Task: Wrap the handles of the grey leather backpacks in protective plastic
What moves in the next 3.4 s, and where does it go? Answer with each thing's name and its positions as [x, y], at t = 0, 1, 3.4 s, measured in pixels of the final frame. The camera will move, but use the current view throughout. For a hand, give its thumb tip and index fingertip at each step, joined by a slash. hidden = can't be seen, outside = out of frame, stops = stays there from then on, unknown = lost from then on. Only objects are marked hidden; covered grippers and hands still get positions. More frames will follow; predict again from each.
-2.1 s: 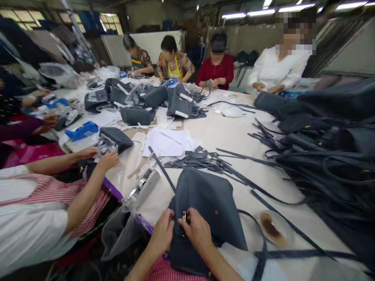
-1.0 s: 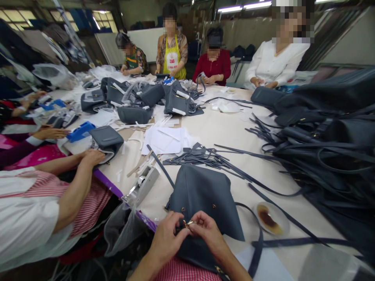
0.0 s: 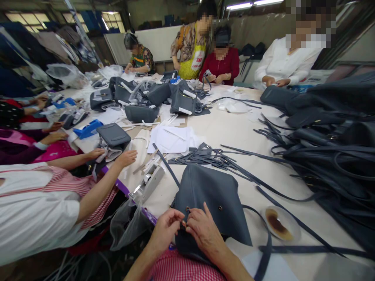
grey leather backpack: [210, 207] [210, 208] [229, 199]
left hand: [181, 224]/[183, 219] [154, 234]/[160, 234] unknown
right hand: [188, 227]/[186, 230] [190, 222]/[188, 229] [242, 159]/[235, 156]

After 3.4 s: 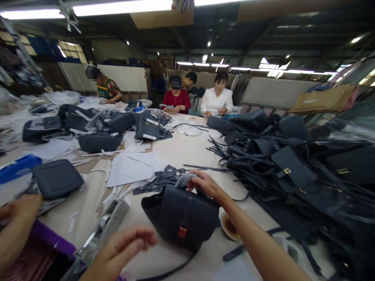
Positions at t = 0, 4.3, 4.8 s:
grey leather hang tag: hidden [186, 206] [188, 197]

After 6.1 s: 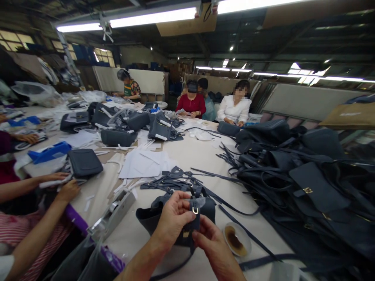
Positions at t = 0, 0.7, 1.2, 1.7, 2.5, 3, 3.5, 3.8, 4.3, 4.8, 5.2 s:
grey leather backpack: [179, 219] [181, 218] [181, 217] [181, 217] [181, 216] [182, 218] [180, 218] [181, 213] [179, 208] stops
grey leather hang tag: [195, 218] [192, 228] [193, 228] [192, 226] [192, 222] [194, 244] [187, 260] [185, 250] [182, 233] [183, 237] [185, 237]
left hand: [195, 216]/[190, 202] [188, 232]/[187, 231] [197, 227]/[188, 230] [197, 231]/[190, 232] [190, 230]/[193, 239] [191, 228]/[193, 237] [197, 229]/[195, 230] [197, 220]/[194, 223] [190, 226]/[188, 229] stops
right hand: [191, 232]/[189, 218] [194, 235]/[194, 218] [197, 232]/[197, 224] [197, 234]/[197, 230] [192, 238]/[197, 240] [197, 253]/[206, 255] [188, 279]/[189, 262] [182, 259]/[187, 251] outside [237, 249]/[235, 240] outside

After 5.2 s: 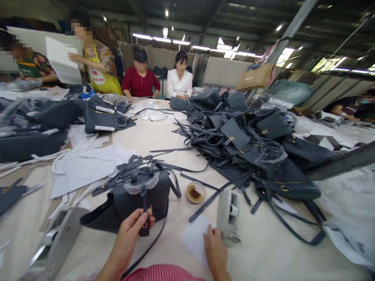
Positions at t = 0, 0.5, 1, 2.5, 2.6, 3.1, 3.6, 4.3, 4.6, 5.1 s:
grey leather hang tag: [145, 224] [144, 225] [144, 226] [143, 228] [144, 227] [146, 222] [147, 222] [140, 219] [138, 227] [136, 228]
translucent plastic sheet: [196, 238] [198, 241] [200, 241] [185, 246] [178, 249] [111, 273] [94, 265] [103, 265] [96, 270] hidden
translucent plastic sheet: hidden hidden hidden hidden hidden hidden hidden hidden [191, 225] [198, 219]
left hand: [148, 213]/[149, 215] [148, 213]/[149, 216] [149, 213]/[150, 215] [148, 214]/[150, 217] [148, 214]/[150, 218] [159, 224]/[157, 218] [160, 230]/[160, 222] [151, 217]/[149, 220] [150, 216]/[148, 221] [140, 214]/[139, 218]
right hand: [209, 234]/[209, 227] [209, 232]/[207, 226] [208, 231]/[206, 233] [200, 224]/[204, 231] [199, 222]/[200, 229] [167, 224]/[170, 230] [161, 221]/[157, 221] [172, 219]/[176, 224] [202, 218]/[202, 213] [165, 218]/[165, 213]

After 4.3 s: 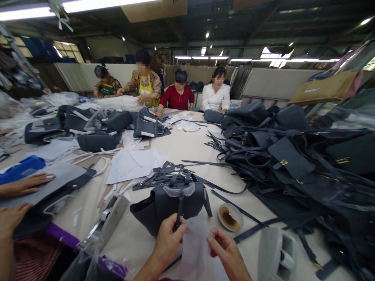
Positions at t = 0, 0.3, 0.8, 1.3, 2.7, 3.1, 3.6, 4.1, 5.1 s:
grey leather hang tag: [178, 223] [176, 230] [175, 230] [183, 236] [179, 231] [176, 233] [176, 230] [177, 233] [187, 229]
translucent plastic sheet: [195, 250] [195, 248] [199, 237] [187, 229] [182, 226] [181, 227] [181, 223] [174, 222] [184, 223]
left hand: [188, 225]/[185, 228] [188, 224]/[184, 228] [180, 218]/[177, 222] [183, 229]/[180, 228] [181, 226]/[180, 219] [178, 227]/[178, 220] [177, 225]/[176, 215] [176, 228]/[176, 216] [186, 202]/[185, 206]
right hand: [207, 236]/[210, 243] [239, 249]/[238, 243] [201, 231]/[199, 226] [187, 213]/[181, 215] [186, 227]/[183, 221] [183, 221]/[181, 220] unknown

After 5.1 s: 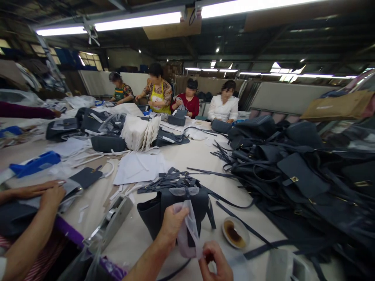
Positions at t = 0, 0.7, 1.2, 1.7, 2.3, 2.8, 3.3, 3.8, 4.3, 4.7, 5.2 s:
translucent plastic sheet: [189, 229] [180, 229] [176, 234] [171, 225] [174, 219] [175, 221] [177, 229] [177, 230] [179, 225] [176, 238] [180, 232]
left hand: [192, 208]/[191, 213] [186, 206]/[184, 212] [184, 210]/[184, 216] [177, 228]/[179, 222] [170, 234]/[170, 233] [168, 245]/[177, 237] [177, 220]/[177, 222] [180, 212]/[179, 219] [182, 214]/[179, 222] [184, 216]/[180, 218] [185, 215]/[181, 223]
right hand: [197, 252]/[200, 260] [179, 245]/[175, 240] [185, 212]/[181, 212] [178, 206]/[180, 212] [179, 199]/[179, 207] [178, 209]/[177, 202] [179, 212]/[180, 210] [182, 211]/[181, 213] [182, 213]/[181, 216] [183, 213]/[182, 208] [182, 211]/[184, 209]

